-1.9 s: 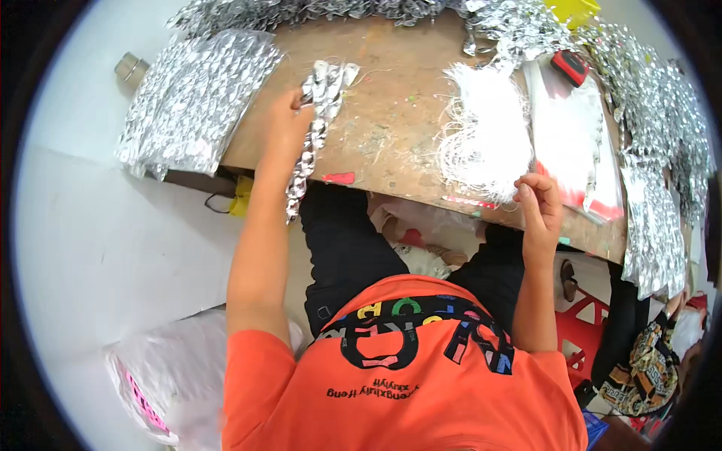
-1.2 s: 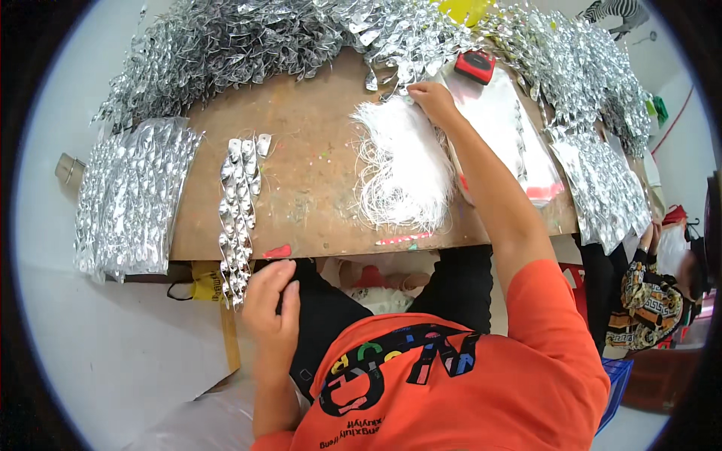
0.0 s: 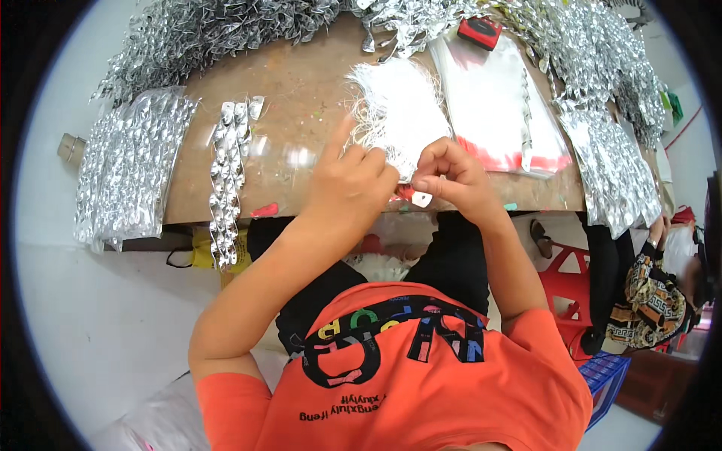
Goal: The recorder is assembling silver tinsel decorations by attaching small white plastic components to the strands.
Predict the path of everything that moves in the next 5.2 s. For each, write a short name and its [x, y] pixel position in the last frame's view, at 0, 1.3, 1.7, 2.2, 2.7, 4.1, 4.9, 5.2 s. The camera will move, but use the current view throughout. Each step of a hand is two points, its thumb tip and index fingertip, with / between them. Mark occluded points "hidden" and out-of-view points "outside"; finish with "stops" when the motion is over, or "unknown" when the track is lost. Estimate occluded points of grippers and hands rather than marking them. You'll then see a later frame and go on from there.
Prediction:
twisted silver strip: [417, 197] [329, 203] [340, 205] [368, 202] [358, 201] [370, 199] [366, 221] [380, 223]
thin white string: hidden hidden [416, 191] [391, 212] [385, 220] [393, 210] [390, 202] [393, 210]
left hand: [375, 185]/[383, 175] [324, 223]/[338, 211] [342, 226]/[352, 217] [378, 223]/[383, 220] [372, 220]/[373, 222] [363, 225]/[373, 216] [374, 233]/[377, 220] [381, 245]/[385, 226]
right hand: [419, 184]/[424, 170] [445, 193]/[443, 186] [429, 190]/[431, 188] [395, 235]/[395, 231] [396, 231]/[396, 227] [409, 211]/[409, 211] [405, 206]/[405, 205] [405, 208]/[401, 204]

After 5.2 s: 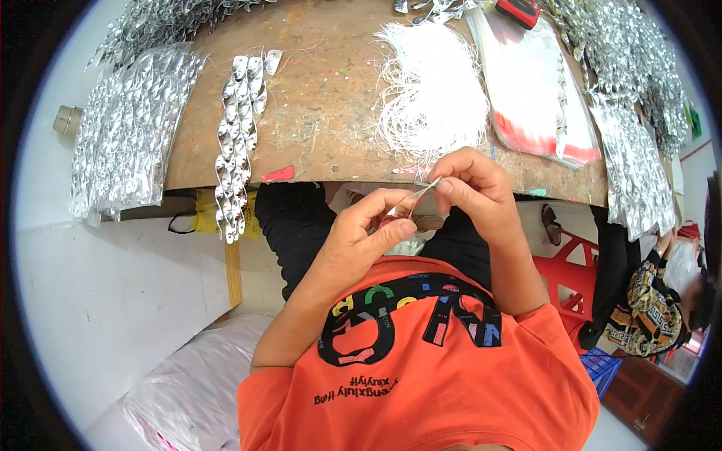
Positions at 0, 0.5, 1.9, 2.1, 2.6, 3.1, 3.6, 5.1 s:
twisted silver strip: [413, 197] [414, 204] [353, 233] [343, 239] [364, 251] [292, 281] stops
thin white string: [429, 184] [427, 187] [401, 197] [393, 200] [390, 217] [394, 207] [393, 201] [400, 204]
left hand: [413, 222]/[416, 200] [413, 191]/[417, 185] [357, 243]/[373, 211] [346, 252]/[359, 220] [366, 267]/[375, 243] [382, 220]/[385, 213] [376, 214]/[377, 214] [391, 210]/[392, 210]
right hand: [443, 183]/[438, 178] [441, 193]/[438, 186] [430, 164]/[423, 173] [427, 165]/[419, 173] [408, 180]/[403, 188] [407, 192]/[400, 197] [440, 179]/[437, 159] [416, 198]/[410, 193]

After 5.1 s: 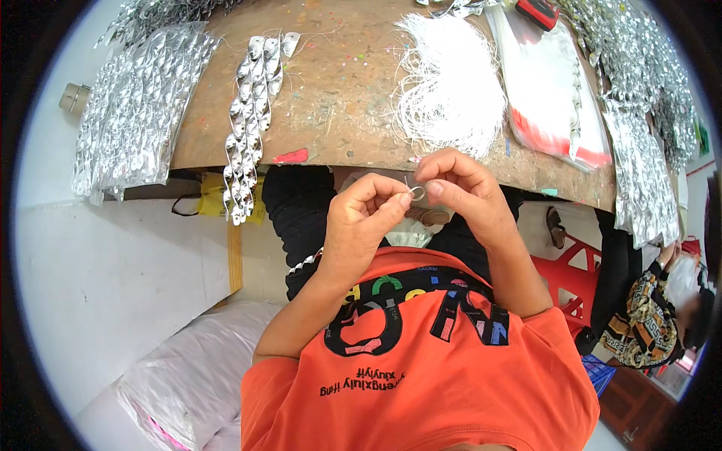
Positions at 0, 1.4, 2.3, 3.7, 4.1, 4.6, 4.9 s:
right hand: [432, 187]/[426, 182] [445, 178]/[445, 173] [435, 199]/[429, 189] [427, 189]/[424, 180] [423, 196]/[421, 194] [422, 197]/[421, 194] [439, 172]/[437, 164]

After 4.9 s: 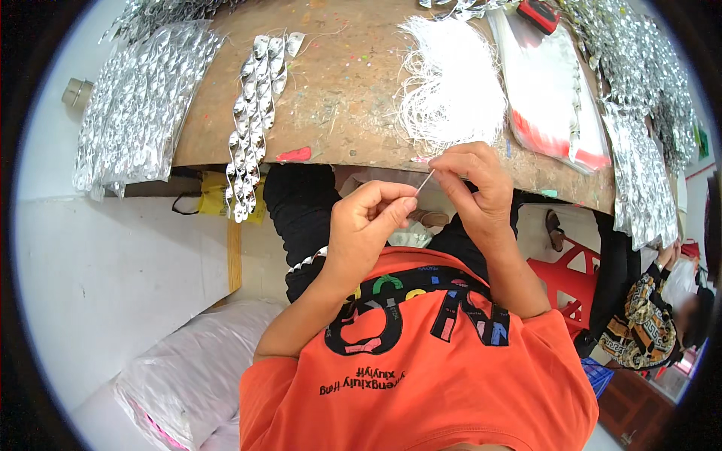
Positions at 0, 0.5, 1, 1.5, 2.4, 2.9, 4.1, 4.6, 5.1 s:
twisted silver strip: [307, 260] [306, 259] [308, 261] [305, 261] [308, 256] [298, 268] [302, 265] [291, 269] [244, 108]
thin white string: [424, 182] [414, 189] [420, 185] [414, 188] [404, 190] [417, 198] [428, 195] [426, 191] hidden
left hand: [407, 201]/[412, 195] [399, 200]/[401, 196] [410, 202]/[415, 196] [402, 192]/[408, 187] [401, 197]/[399, 194] [402, 196]/[404, 196] [414, 207]/[418, 201] [405, 213]/[415, 191] [238, 127]/[238, 112]
right hand: [441, 172]/[439, 163] [438, 187]/[431, 177] [430, 184]/[429, 178] [425, 194]/[423, 190] [420, 192]/[421, 183] [426, 196]/[423, 187] [455, 172]/[448, 172] [466, 161]/[464, 158] [514, 134]/[511, 114]

